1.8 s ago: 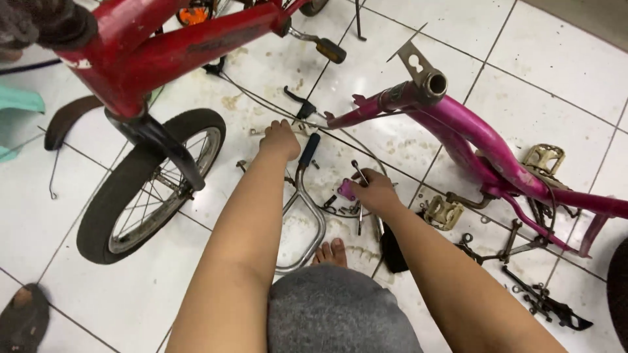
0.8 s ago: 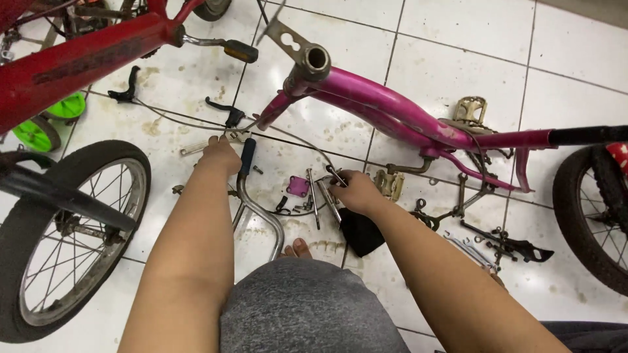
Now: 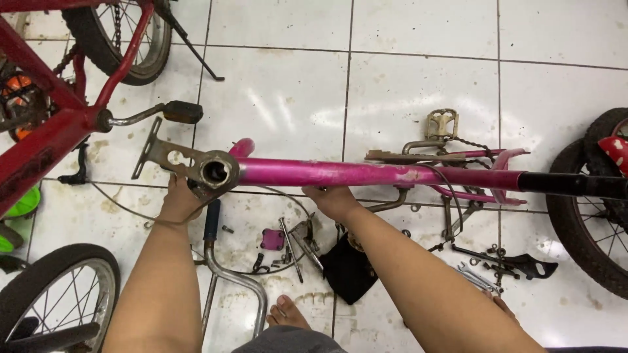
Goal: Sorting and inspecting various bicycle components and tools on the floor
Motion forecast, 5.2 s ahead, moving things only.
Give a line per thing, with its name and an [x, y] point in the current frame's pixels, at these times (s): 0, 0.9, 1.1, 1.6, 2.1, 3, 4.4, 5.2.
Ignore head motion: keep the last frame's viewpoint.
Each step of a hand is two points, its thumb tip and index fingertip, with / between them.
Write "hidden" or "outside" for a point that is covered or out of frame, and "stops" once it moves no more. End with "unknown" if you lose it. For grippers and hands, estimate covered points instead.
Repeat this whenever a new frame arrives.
silver adjustable wrench: hidden [187, 212] [176, 222] [218, 265] [425, 258] [438, 313] [398, 283] [409, 279]
rusty brake caliper: [413, 251] [413, 251] [413, 251] [413, 251] [413, 251] [413, 251] [413, 251] [438, 263]
silver combination wrench: hidden hidden [322, 192] [361, 237] [466, 300] [489, 308] [512, 317] [512, 317]
left hand: [209, 188]/[176, 167] [190, 216]/[185, 208] [182, 223]/[185, 210] [236, 272]/[252, 254] [452, 269]/[425, 246] [470, 290]/[454, 298] [409, 283]/[401, 282] [422, 290]/[407, 270]
right hand: [304, 183]/[306, 185] [294, 186]/[302, 186] [301, 193]/[309, 192] [348, 242]/[346, 239] [452, 253]/[435, 254] [471, 276]/[461, 272] [442, 302]/[464, 271] [475, 280]/[462, 266]

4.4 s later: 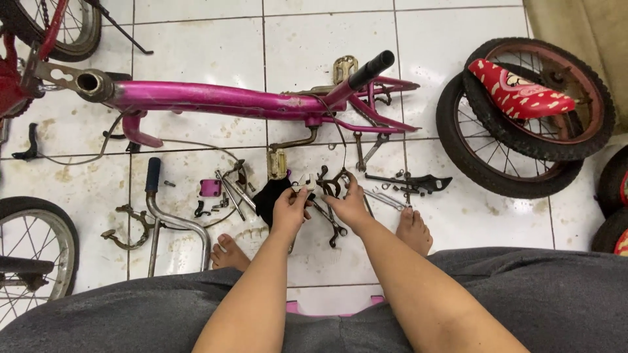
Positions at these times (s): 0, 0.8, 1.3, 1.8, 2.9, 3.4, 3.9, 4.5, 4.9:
silver adjustable wrench: [300, 193] [304, 186] [323, 186] [327, 192] [327, 200] stops
rusty brake caliper: [334, 183] [349, 185] [353, 180] [347, 179] [336, 182] [336, 177] stops
left hand: [305, 189]/[305, 194] [312, 190]/[306, 181] [332, 192]/[326, 179] [333, 202]/[329, 182] [333, 209]/[327, 189] [333, 205]/[325, 186] stops
right hand: [325, 195]/[351, 176] [355, 179]/[355, 176] [358, 174]/[353, 178] [350, 172]/[342, 173] [335, 177]/[332, 171] [340, 183]/[339, 177] stops

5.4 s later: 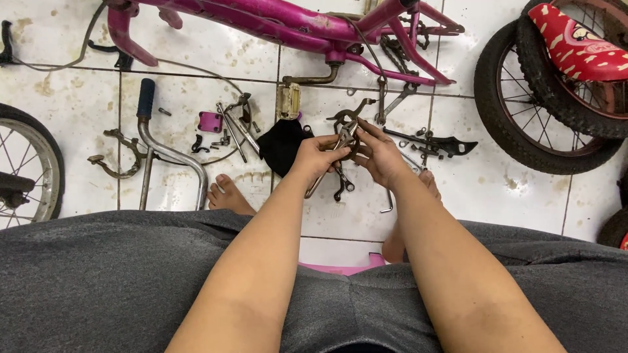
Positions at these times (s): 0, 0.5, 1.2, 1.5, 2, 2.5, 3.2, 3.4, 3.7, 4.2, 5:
silver adjustable wrench: [334, 154] [341, 147] [342, 145] stops

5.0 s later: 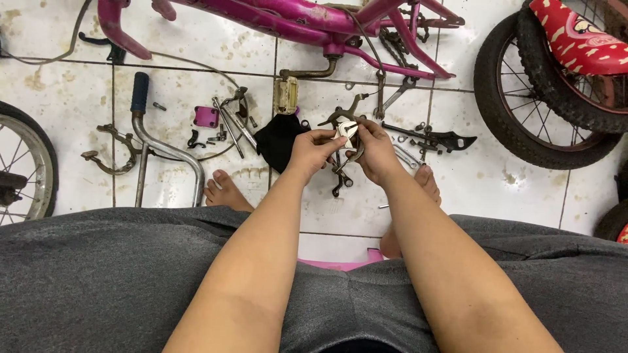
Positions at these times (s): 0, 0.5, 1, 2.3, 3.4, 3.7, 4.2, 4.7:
silver adjustable wrench: [342, 137] [344, 137] [341, 140] [342, 137] [329, 132] [325, 130] [329, 130] [333, 130]
left hand: [346, 139]/[337, 133] [347, 141]/[337, 133] [348, 145]/[336, 142] [349, 144]/[340, 143] [346, 129]/[330, 121] [337, 124]/[325, 118] [338, 127]/[331, 113] [345, 125]/[336, 114]
right hand: [360, 125]/[353, 119] [361, 124]/[353, 117] [362, 125]/[355, 118] [357, 124]/[350, 121] [340, 132]/[353, 124] [345, 128]/[350, 124] [349, 129]/[352, 126] [358, 124]/[361, 119]

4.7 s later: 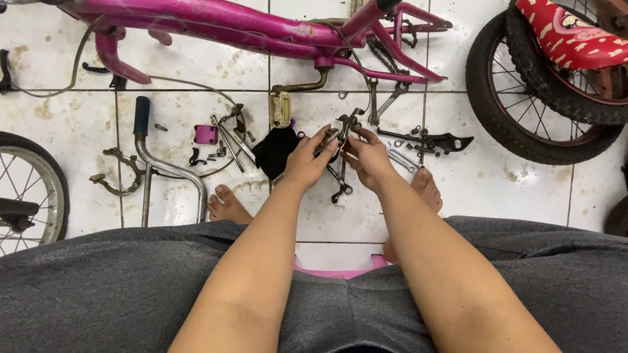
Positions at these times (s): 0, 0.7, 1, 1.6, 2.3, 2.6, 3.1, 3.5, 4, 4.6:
silver adjustable wrench: [325, 142] [322, 148] [318, 153] [322, 146] [319, 143] [320, 142] [319, 146] [313, 163] [310, 170] [300, 169]
rusty brake caliper: [345, 128] [341, 132] [341, 132] [336, 135] [333, 136] [334, 134] [333, 136] [330, 140] [326, 139] [318, 138]
silver combination wrench: [400, 161] [400, 161] [400, 161] [400, 161] [369, 148] stops
silver combination wrench: [403, 158] [403, 158] [403, 158] [403, 158] [403, 158] [403, 158] [403, 158] [399, 147] [388, 150] [385, 150]
left hand: [336, 138]/[327, 126] [336, 148]/[331, 130] [335, 154]/[324, 130] [331, 148]/[319, 137] [325, 135]/[323, 128] [326, 135]/[324, 129] [325, 137]/[322, 134] [320, 135]/[320, 136] [317, 135]/[319, 137] [307, 133]/[310, 136]
right hand: [350, 135]/[353, 129] [344, 139]/[347, 132] [344, 141]/[345, 135] [344, 136]/[345, 138] [375, 172]/[378, 164] [379, 168]/[388, 161] [380, 174]/[386, 164] [393, 159]/[399, 156] [390, 160]/[391, 157] [363, 166]/[361, 156]

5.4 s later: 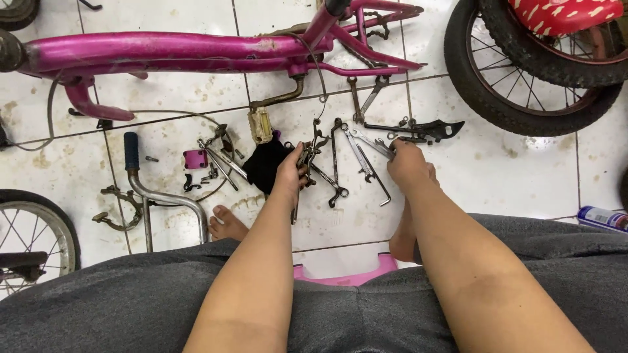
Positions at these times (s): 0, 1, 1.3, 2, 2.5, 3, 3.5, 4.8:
rusty brake caliper: [313, 147] [311, 148] [312, 141] [315, 133] [313, 132] [313, 138] [316, 146] [322, 131]
small silver combination wrench: [386, 146] [332, 168] [333, 156] [329, 148] [329, 150] [325, 149] [330, 156] [336, 139]
left hand: [302, 144]/[306, 148] [298, 148]/[303, 152] [298, 138]/[304, 147] [298, 130]/[306, 140] [297, 130]/[305, 141] [299, 135]/[304, 145] [303, 140]/[308, 155] [322, 146]/[319, 145]
right hand: [393, 162]/[396, 147] [331, 162]/[328, 153] [334, 160]/[332, 147] [325, 147]/[324, 146] [323, 149]/[322, 148] [324, 156]/[323, 146] [328, 160]/[324, 151] [334, 141]/[335, 133]

